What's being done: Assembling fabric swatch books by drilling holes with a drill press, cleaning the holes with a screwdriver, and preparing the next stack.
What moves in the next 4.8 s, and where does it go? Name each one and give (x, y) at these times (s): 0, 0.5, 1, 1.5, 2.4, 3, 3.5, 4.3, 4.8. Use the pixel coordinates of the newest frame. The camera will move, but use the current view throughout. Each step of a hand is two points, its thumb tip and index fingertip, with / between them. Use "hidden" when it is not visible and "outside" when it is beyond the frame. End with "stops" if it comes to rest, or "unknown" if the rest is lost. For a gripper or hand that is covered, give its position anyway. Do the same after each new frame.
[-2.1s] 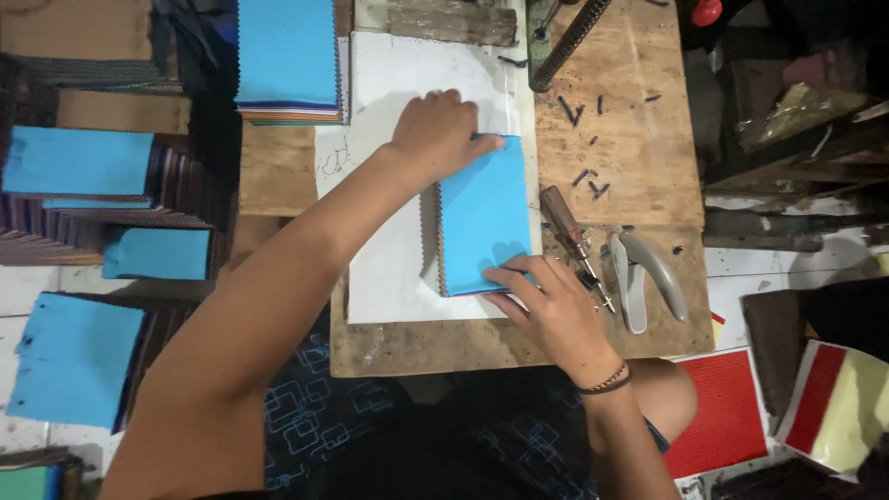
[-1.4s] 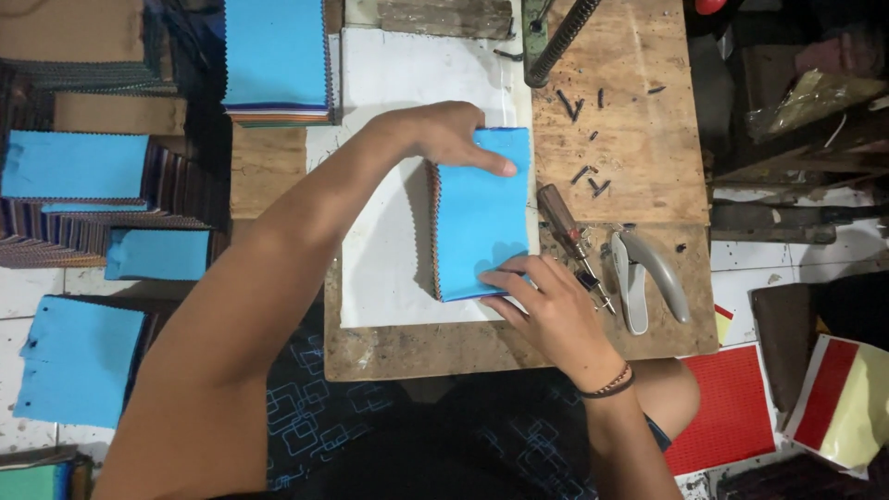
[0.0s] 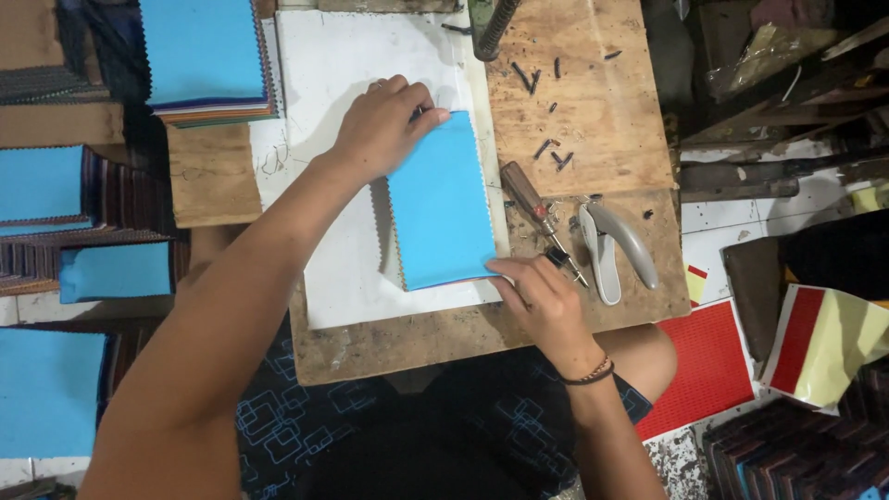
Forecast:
left hand: (444, 113)/(426, 118) (421, 201)/(382, 163) (418, 202)/(364, 162) (507, 327)/(487, 242) (497, 330)/(485, 250) (422, 263)/(366, 208) (374, 230)/(369, 193) (406, 305)/(397, 261) (431, 322)/(433, 296)
right hand: (493, 277)/(493, 264) (496, 282)/(508, 228) (495, 200)/(491, 168) (441, 111)/(440, 125) (440, 130)/(432, 119) (516, 164)/(505, 133) (531, 201)/(510, 162) (467, 283)/(462, 267) (466, 285)/(462, 267)

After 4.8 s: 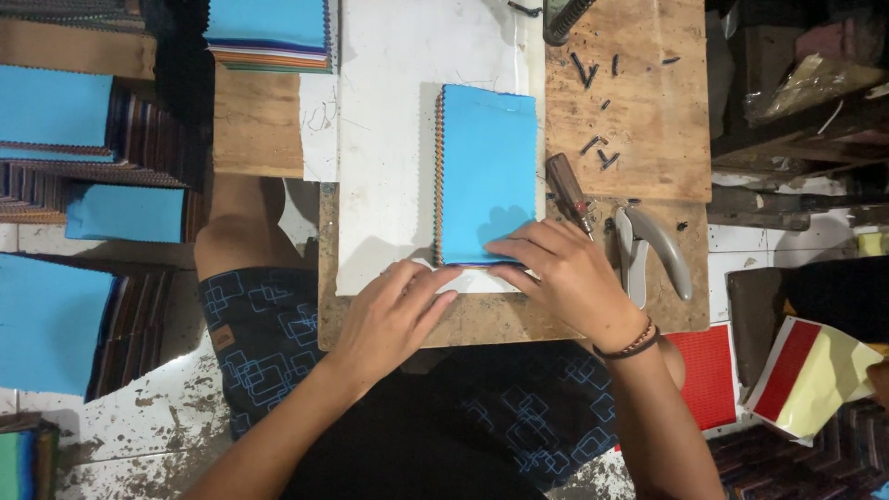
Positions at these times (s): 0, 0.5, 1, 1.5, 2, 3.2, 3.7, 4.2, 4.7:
black binder clip: (583, 265) (583, 265) (583, 265) (583, 265) hidden (490, 298) (470, 299) (455, 304) (454, 285)
left hand: (450, 301)/(456, 275) (458, 309)/(467, 272) (458, 310)/(458, 273) (433, 301)/(429, 276) (435, 283)/(445, 282) (449, 299)/(423, 267) (449, 306)/(427, 267) (449, 255)/(432, 287) (452, 254)/(437, 281)
right hand: (492, 268)/(490, 250) (488, 264)/(487, 252) (497, 131)/(504, 121) (472, 279)/(474, 249) (478, 265)/(482, 250) (519, 313)/(501, 335) (492, 317)/(468, 320) (469, 333)/(455, 353) (462, 311)/(454, 342)

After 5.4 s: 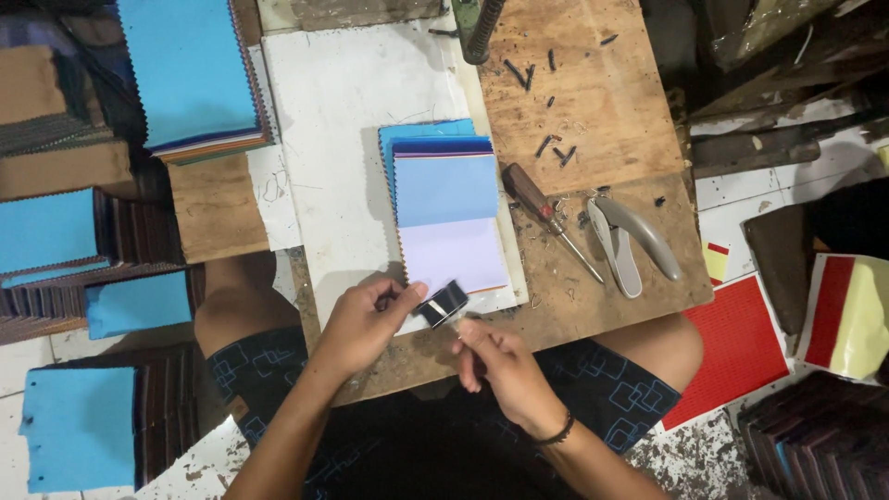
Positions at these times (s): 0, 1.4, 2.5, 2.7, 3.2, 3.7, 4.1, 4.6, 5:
blue fabric swatch book: (444, 208) (447, 209) (446, 219) (445, 223) (448, 228) (462, 232) (472, 284) (461, 293) (459, 286)
black binder clip: (443, 304) (466, 285) (479, 340) stops
gray plier-style staple remover: (626, 243) (626, 243) (626, 243) (626, 243) (626, 243) (631, 245) (583, 225) (456, 232) (442, 224)
left hand: (424, 288)/(410, 319) (432, 289)/(423, 318) (429, 235)/(385, 185) (421, 273)/(386, 220) (454, 317)/(449, 282) (431, 166)/(419, 136) (404, 246)/(391, 231) (411, 237)/(403, 218) (409, 233)/(402, 225)
right hand: (467, 328)/(456, 360) (479, 304)/(452, 330) (513, 196)/(520, 158) (532, 226)/(523, 192) (506, 266)/(495, 255) (625, 239)/(640, 213) (579, 216)/(586, 183) (453, 243)/(444, 218) (440, 229)/(435, 214)

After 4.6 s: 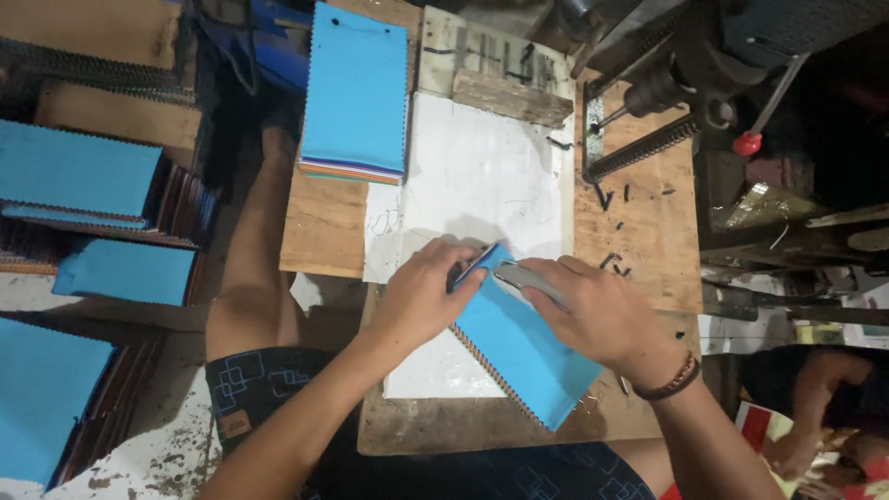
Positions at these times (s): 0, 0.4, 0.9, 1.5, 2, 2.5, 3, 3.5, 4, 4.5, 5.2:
blue fabric swatch book: (522, 337) (522, 330) (504, 325) (504, 326) (508, 324) (504, 298) stops
gray plier-style staple remover: (535, 283) (524, 271) (514, 279) (506, 276) (514, 278) (609, 293) (596, 306) (610, 304) stops
bunch of used metal staples: (385, 221) (385, 221) (385, 221) (385, 221) (385, 221) (385, 221) (385, 221) (361, 192) (369, 173) (369, 166) hidden
left hand: (485, 275)/(475, 255) (482, 271)/(470, 260) (473, 268)/(468, 257) (471, 265)/(461, 267) (474, 265)/(462, 262) (440, 199)/(445, 165) (340, 223)/(341, 190) (349, 199)/(357, 185) (348, 200)/(346, 181) (343, 189)/(348, 160) (251, 202)/(240, 178)
right hand: (531, 292)/(520, 267) (524, 277)/(513, 262) (511, 293)/(511, 266) (493, 294)/(488, 262) (511, 293)/(507, 262) (625, 284)/(609, 256) (601, 290)/(601, 265) (393, 175)/(383, 149) (396, 182)/(382, 171) (377, 188)/(366, 171) (353, 193)/(348, 181)

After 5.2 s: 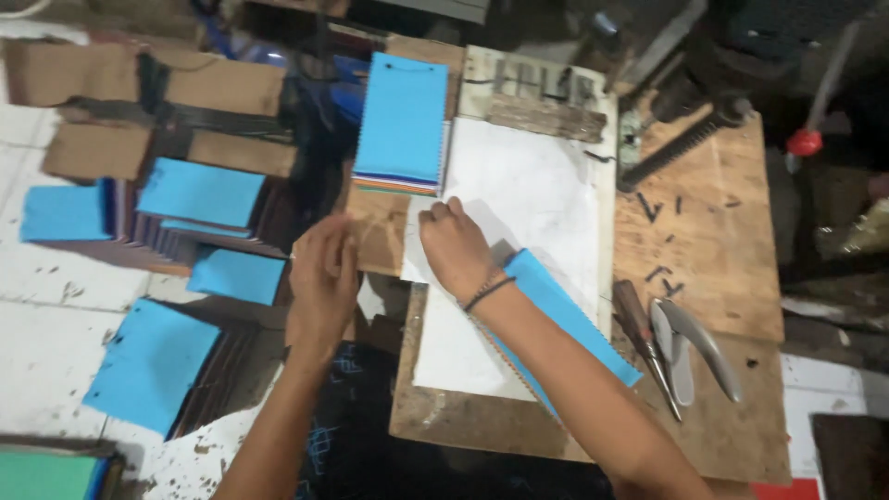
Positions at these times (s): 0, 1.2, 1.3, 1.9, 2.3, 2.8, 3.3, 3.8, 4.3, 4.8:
blue fabric swatch book: (553, 328) (553, 328) (553, 328) (553, 328) (553, 328) (553, 328) (553, 328) (553, 328) (559, 316) (564, 273)
black binder clip: (635, 408) (635, 408) (635, 408) (635, 408) (635, 408) (635, 408) (635, 408) (635, 408) (627, 393) (541, 356)
left hand: (352, 238)/(346, 220) (308, 254)/(313, 258) (286, 263)/(295, 268) (449, 215)/(470, 235) (723, 209)/(728, 216) (597, 289)/(608, 271) (508, 308)/(517, 294) (487, 341)/(462, 287) (533, 333)/(471, 277) (512, 342)/(515, 303)
right hand: (432, 230)/(429, 221) (360, 247)/(350, 225) (383, 237)/(366, 222) (492, 225)/(465, 215) (709, 212)/(679, 206) (629, 187)/(635, 161) (632, 181)/(625, 178) (670, 261)/(665, 258) (617, 339)/(612, 318) (592, 351)/(598, 334)

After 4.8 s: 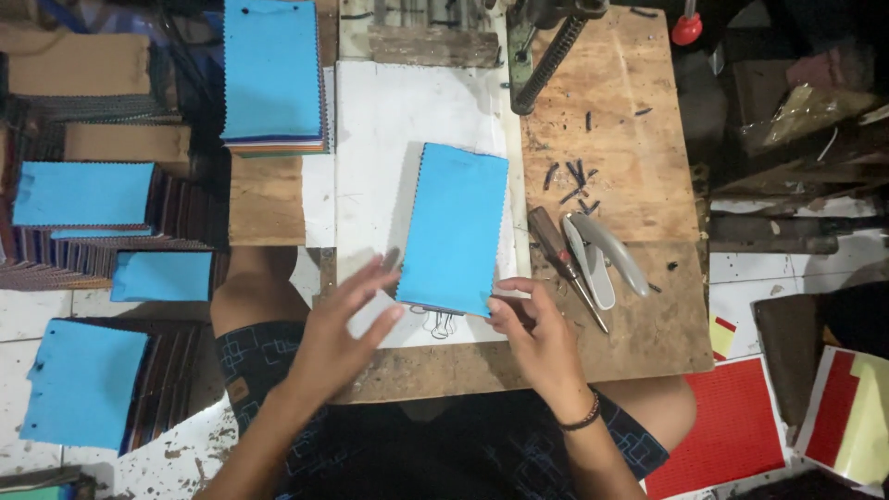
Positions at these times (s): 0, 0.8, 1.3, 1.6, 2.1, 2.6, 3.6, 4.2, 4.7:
blue fabric swatch book: (453, 229) (456, 234) (442, 196) (442, 189) (443, 158) (445, 150) (447, 94) stops
black binder clip: (440, 321) (437, 328) (371, 254) (381, 253) (351, 181) (349, 162) (359, 91) stops
left hand: (401, 313)/(399, 271) (403, 322)/(410, 291) (332, 249)/(328, 219) (436, 316)/(402, 270) (390, 223)/(379, 177) (387, 212)/(384, 180) (386, 146)/(385, 107) stops
right hand: (492, 305)/(500, 286) (472, 333)/(480, 311) (483, 261)/(483, 228) (518, 193)/(511, 165) (513, 196)/(513, 167) (518, 191)/(518, 168) (519, 148)/(533, 113) (519, 149)/(537, 115) (521, 152)/(542, 125)

